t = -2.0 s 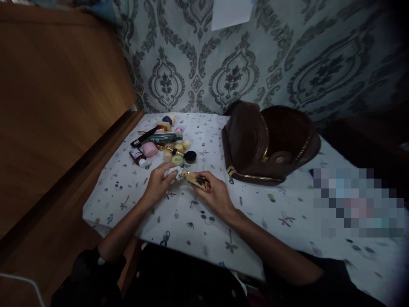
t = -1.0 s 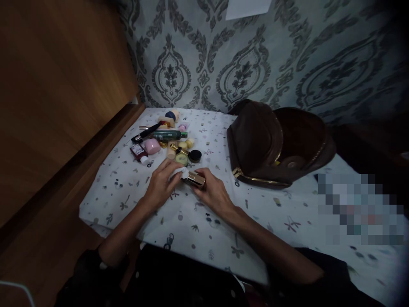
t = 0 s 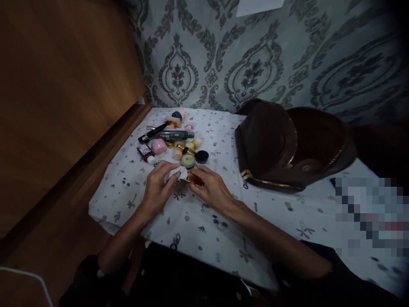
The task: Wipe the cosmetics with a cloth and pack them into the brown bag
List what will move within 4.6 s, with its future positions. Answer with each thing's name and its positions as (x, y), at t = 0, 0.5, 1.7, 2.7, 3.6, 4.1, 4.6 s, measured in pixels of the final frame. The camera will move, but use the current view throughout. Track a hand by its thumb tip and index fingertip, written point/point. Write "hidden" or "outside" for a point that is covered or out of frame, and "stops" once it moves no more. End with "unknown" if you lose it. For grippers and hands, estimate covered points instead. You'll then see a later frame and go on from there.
white cloth: (178, 173) (164, 175) (181, 176) hidden hidden (173, 176) (159, 176)
gold square compact: (193, 178) (180, 178) (192, 179) (184, 180) (188, 183) (184, 181) (177, 180)
left hand: (178, 172)/(183, 168) (163, 172)/(166, 168) (179, 177)/(184, 171) (169, 179)/(175, 172) (182, 183)/(192, 179) (174, 179)/(179, 172) (161, 175)/(166, 168)
right hand: (191, 183)/(188, 182) (184, 183)/(178, 175) (187, 180)/(184, 173) (185, 184)/(185, 167) (184, 185)/(184, 178) (183, 186)/(180, 180) (183, 187)/(183, 166)

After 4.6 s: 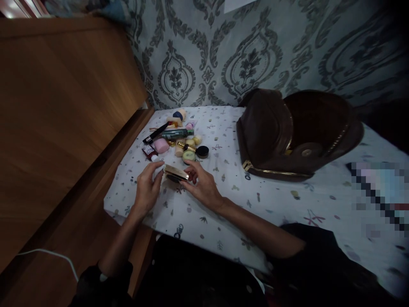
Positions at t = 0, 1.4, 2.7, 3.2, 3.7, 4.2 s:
white cloth: (160, 171) hidden (217, 172) (213, 181) stops
gold square compact: (177, 175) (183, 174) (340, 66) (301, 102) (291, 111) (293, 111)
left hand: (162, 170)/(166, 164) (177, 171)/(183, 160) (230, 162)/(224, 156) (223, 174)/(221, 171) stops
right hand: (183, 180)/(182, 161) (180, 168)/(183, 172) (354, 70)/(349, 79) (308, 115)/(307, 99) (288, 119)/(295, 114) (291, 125)/(296, 117)

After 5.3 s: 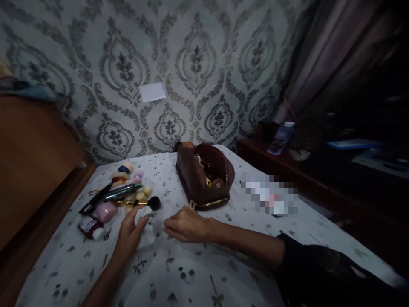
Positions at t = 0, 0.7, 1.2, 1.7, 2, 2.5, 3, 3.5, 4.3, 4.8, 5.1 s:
white cloth: (144, 225) (83, 220) (71, 222) (71, 223) (72, 223) (71, 221) (74, 223) (74, 220) (136, 221) (143, 231) (145, 231)
foundation bottle with black cap: hidden hidden hidden hidden hidden hidden hidden (99, 191) (149, 224) (151, 221) (152, 222)
green spray bottle: (121, 192) (121, 192) (121, 192) (122, 196) (109, 204) (119, 198) stops
long black cosmetic box: (96, 198) (96, 198) (96, 198) (89, 203) (73, 209) (69, 212) (92, 221) stops
round pink container: (106, 211) (106, 211) (106, 211) (106, 211) (109, 216) (105, 233) stops
left hand: (150, 213)/(151, 208) (77, 205)/(85, 216) (51, 209)/(70, 214) (47, 209)/(66, 213) (50, 209)/(66, 214) (55, 210)/(68, 214) (59, 211)/(67, 216) (63, 208)/(72, 211) (135, 222)/(140, 214) (147, 241)/(146, 221) (147, 239)/(146, 223)
right hand: (167, 230)/(172, 231) (136, 185)/(138, 189) (122, 174)/(121, 171) (114, 190)/(111, 188) (110, 207)/(105, 200) (88, 211)/(82, 210) (81, 214)/(75, 219) (93, 185)/(95, 179) (155, 215)/(152, 207) stops

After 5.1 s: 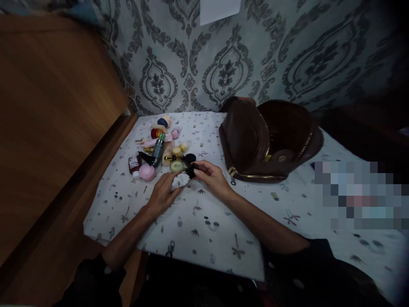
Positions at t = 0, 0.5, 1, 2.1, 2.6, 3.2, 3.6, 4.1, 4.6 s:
white cloth: (180, 180) (178, 182) (180, 181) (172, 186) (172, 188) (172, 184) (175, 180) (170, 179) (177, 181)
left hand: (182, 187)/(182, 174) (182, 190)/(182, 177) (187, 187)/(186, 175) (179, 176)/(176, 171) (178, 174)/(175, 172) (167, 169)/(170, 167) (178, 176)/(180, 170) (170, 169)/(172, 170) (176, 173)/(178, 159)
right hand: (193, 171)/(191, 165) (193, 175)/(189, 165) (193, 173)/(190, 159) (182, 190)/(179, 177) (182, 190)/(178, 177) (185, 187)/(181, 171) (185, 189)/(180, 173) (185, 188)/(180, 172) (186, 185)/(182, 176)

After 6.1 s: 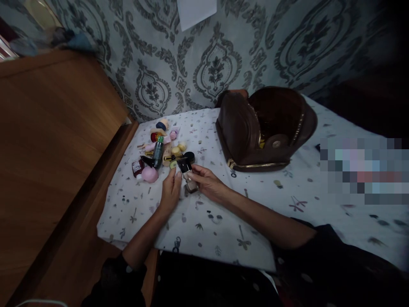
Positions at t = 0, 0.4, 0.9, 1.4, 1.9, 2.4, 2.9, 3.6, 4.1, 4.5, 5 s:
white cloth: (179, 177) (176, 175) (186, 175) (191, 193) (184, 167) (204, 188) (195, 168) (204, 189) (200, 183) (202, 180) (200, 194)
foundation bottle with black cap: (188, 176) (189, 176) (189, 180) (191, 178) (194, 179) (199, 173) (201, 177) (201, 171) (201, 168) (202, 164) (210, 166)
left hand: (180, 171)/(185, 170) (177, 171)/(178, 163) (184, 184)/(191, 173) (185, 199)/(198, 194) (184, 174)/(188, 165) (198, 194)/(208, 188) (193, 177)/(200, 166) (202, 193)/(205, 186) (198, 188)/(201, 180) (202, 190)/(197, 169) (200, 170)/(199, 168)
right hand: (187, 174)/(184, 168) (187, 174)/(186, 168) (193, 165)/(191, 174) (190, 171)/(190, 170) (194, 167)/(193, 164) (196, 161)/(195, 162) (197, 159)/(194, 163) (202, 155)/(196, 161) (201, 155)/(196, 158) (199, 159)/(199, 163) (207, 158)/(203, 156)

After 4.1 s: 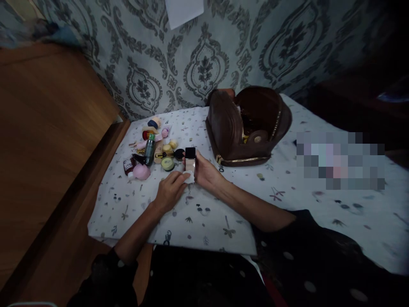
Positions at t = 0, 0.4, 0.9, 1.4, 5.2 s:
white cloth: (189, 178) (191, 175) (189, 189) (195, 185) hidden
foundation bottle with black cap: (190, 164) (190, 160) (196, 161) (217, 161) hidden
left hand: (187, 183)/(190, 175) (191, 185)/(187, 164) (188, 165)/(188, 164) (200, 172)/(200, 168) (142, 196)/(152, 191)
right hand: (190, 151)/(186, 154) (188, 155)/(188, 159) (194, 153)/(190, 151) (217, 172)/(208, 155) (136, 163)/(135, 165)

